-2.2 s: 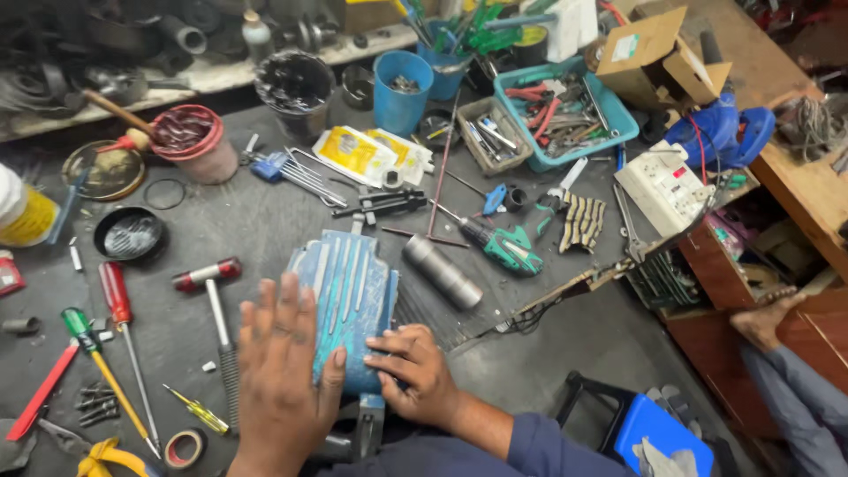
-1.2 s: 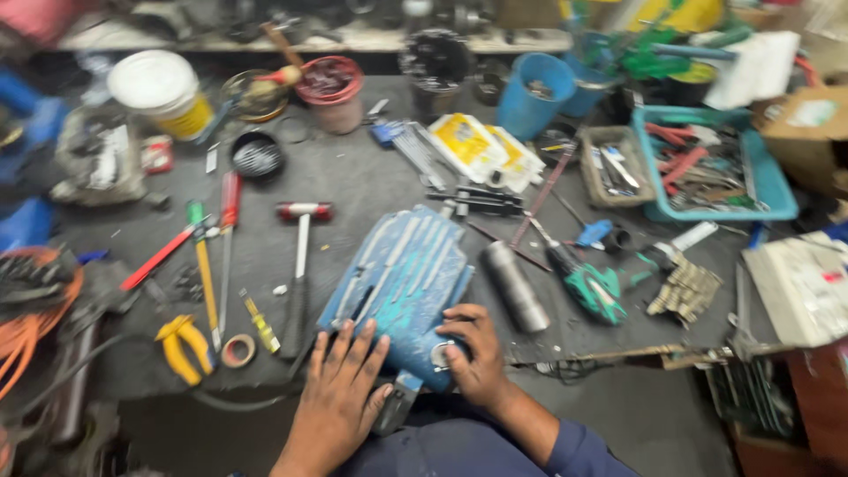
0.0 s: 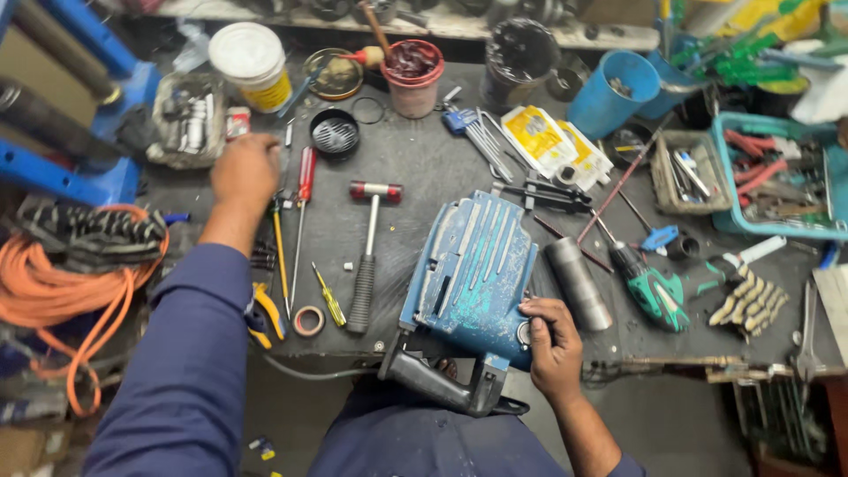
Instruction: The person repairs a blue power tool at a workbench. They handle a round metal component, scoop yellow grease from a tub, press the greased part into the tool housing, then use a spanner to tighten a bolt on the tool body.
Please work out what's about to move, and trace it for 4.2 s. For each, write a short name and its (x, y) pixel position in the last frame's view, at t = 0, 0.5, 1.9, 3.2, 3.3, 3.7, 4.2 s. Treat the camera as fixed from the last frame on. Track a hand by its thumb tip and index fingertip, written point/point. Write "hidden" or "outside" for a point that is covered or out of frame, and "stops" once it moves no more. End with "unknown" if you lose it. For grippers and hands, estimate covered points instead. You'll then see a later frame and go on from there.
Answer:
blue power tool: (473, 281) (478, 279) (494, 338) (479, 432) (478, 458) (469, 440) (458, 419)
small metal pin: (289, 133) (289, 133) (439, 267) hidden hidden hidden hidden
left hand: (278, 145)/(276, 137) (292, 136)/(276, 132) (455, 279)/(446, 272) (349, 398)/(376, 406) (360, 401)/(374, 408) (424, 384)/(419, 359) (431, 344)/(424, 335)
right hand: (535, 317)/(527, 312) (540, 318)/(533, 309) (517, 409)/(551, 359) (577, 456)/(588, 447) outside outside (487, 441)/(486, 456)

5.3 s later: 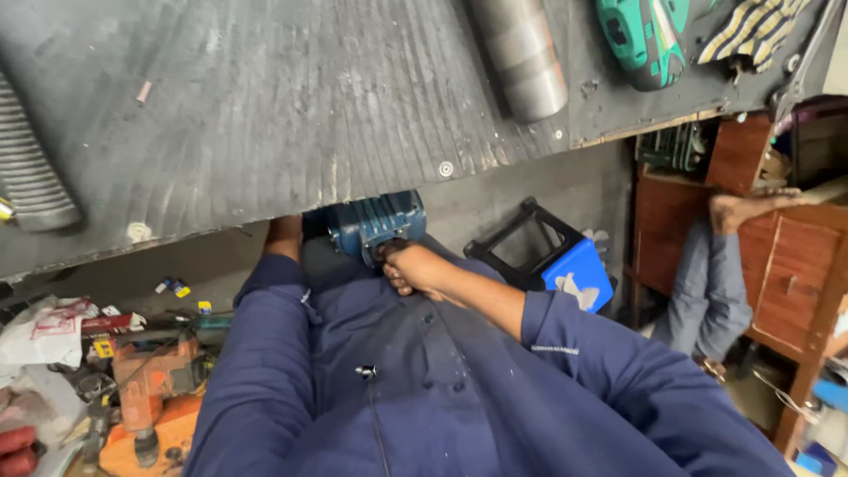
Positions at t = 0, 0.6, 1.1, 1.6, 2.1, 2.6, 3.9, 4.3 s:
blue power tool: (375, 225) (362, 221) (366, 230) (370, 235) (354, 209) (357, 199) (373, 213) (373, 213)
left hand: (293, 151)/(286, 139) (277, 167)/(271, 162) (292, 172)/(289, 172) (310, 195)/(309, 201) (274, 187)/(271, 198) (350, 210)/(349, 187) (356, 217)/(358, 198) (388, 227)/(375, 233)
right hand: (380, 253)/(387, 262) (371, 253)/(375, 257) (369, 257)/(371, 265) (372, 248)/(375, 261) (394, 226)/(378, 237) (378, 225)/(352, 195) outside (508, 5)/outside

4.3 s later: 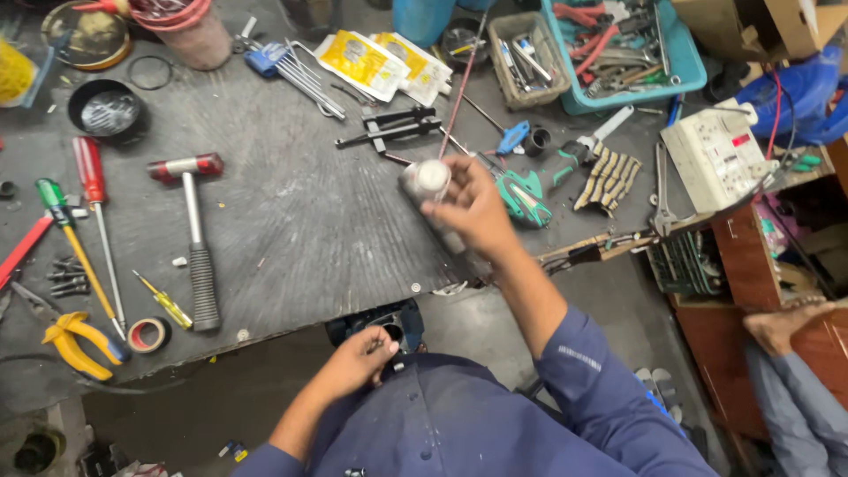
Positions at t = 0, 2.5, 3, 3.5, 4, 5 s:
round metal piston: (432, 179) (399, 245) (394, 247) stops
right hand: (428, 207)/(441, 162) (392, 259)/(395, 224) (385, 265)/(392, 230) stops

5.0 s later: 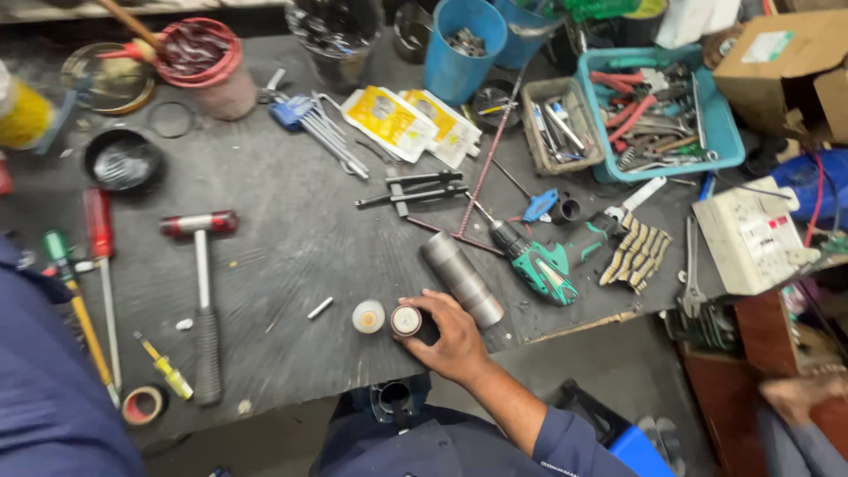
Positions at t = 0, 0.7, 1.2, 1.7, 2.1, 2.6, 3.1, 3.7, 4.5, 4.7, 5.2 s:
round metal piston: (408, 322) (408, 325) (406, 319) (406, 316) (407, 315) (407, 314) (406, 315) (407, 316) (438, 360) (461, 414) (479, 439)
yellow and white grease tub: (19, 113) (171, 187) (264, 233) (273, 240) (268, 251) stops
round white tub lid: hidden hidden (259, 236) (268, 242) (220, 281) (267, 327) stops
right hand: (397, 336)/(407, 302) (397, 340)/(407, 303) (398, 337)/(407, 302) (398, 336)/(409, 299) (398, 334)/(410, 298) (399, 333)/(411, 297) (398, 334)/(410, 298) (399, 335)/(410, 298) (432, 394)/(431, 340) (467, 456)/(458, 380) outside/(473, 410)

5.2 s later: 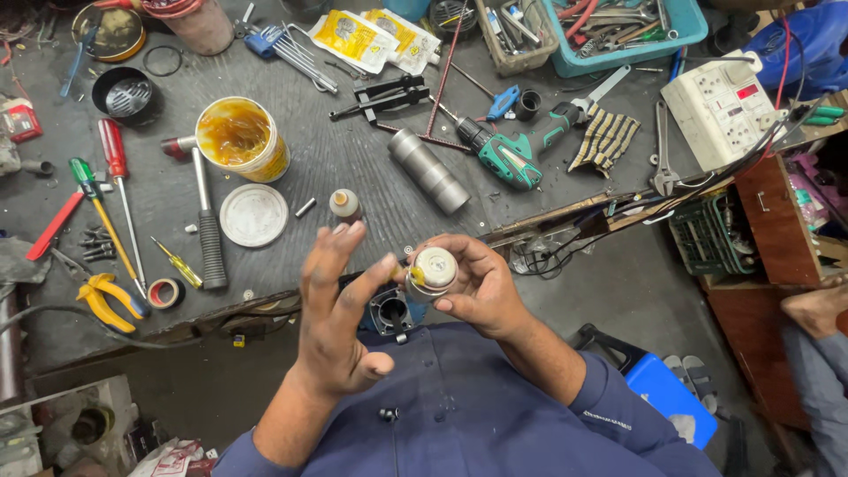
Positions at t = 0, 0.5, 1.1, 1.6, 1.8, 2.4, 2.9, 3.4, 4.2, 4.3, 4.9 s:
round metal piston: (433, 270) (447, 256) (444, 269) (457, 262) (456, 263) (457, 272) (465, 330) (471, 340) (458, 286) (453, 290) (465, 298)
left hand: (391, 367)/(393, 260) (418, 399)/(430, 274) (385, 360)/(413, 253) (450, 379)/(436, 258) (458, 381)/(434, 258) (410, 378)/(426, 280) (420, 424)/(470, 320) (409, 431)/(468, 325) (424, 403)/(432, 295) (438, 393)/(437, 293) (423, 396)/(450, 302)
right hand: (441, 306)/(429, 250) (434, 290)/(462, 241) (437, 308)/(460, 251) (427, 285)/(487, 259) (427, 282)/(486, 271) (454, 303)/(472, 251) (497, 317)/(442, 297) (502, 322)/(440, 314) (478, 309)/(469, 282) (474, 313)/(468, 283) (487, 318)/(457, 289)

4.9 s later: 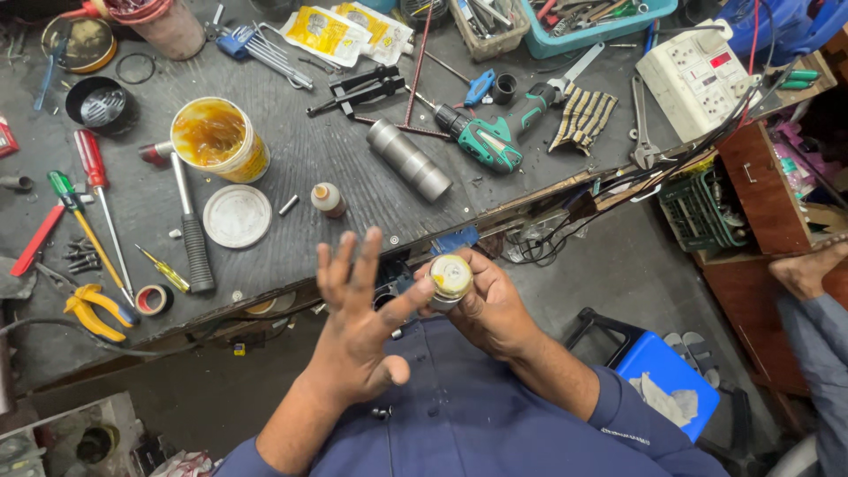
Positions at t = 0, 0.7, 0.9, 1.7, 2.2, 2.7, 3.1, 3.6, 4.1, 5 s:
round metal piston: (449, 278) (440, 302) (449, 306) (451, 329) (465, 306) (453, 300) (442, 299) (442, 287) (430, 269) (468, 252)
left hand: (410, 374)/(433, 281) (383, 393)/(449, 308) (362, 412)/(438, 322) (345, 392)/(422, 289) (306, 339)/(441, 305) (432, 382)/(429, 290) (418, 342)/(412, 271) (379, 347)/(431, 259) (422, 350)/(412, 259) (325, 280)/(283, 242)
right hand: (471, 295)/(442, 271) (460, 311)/(422, 293) (474, 315)/(426, 298) (475, 329)/(424, 320) (471, 302)/(436, 298) (473, 306)/(431, 288) (468, 303)/(423, 286) (465, 296)/(433, 264) (427, 304)/(444, 261) (471, 274)/(475, 248)

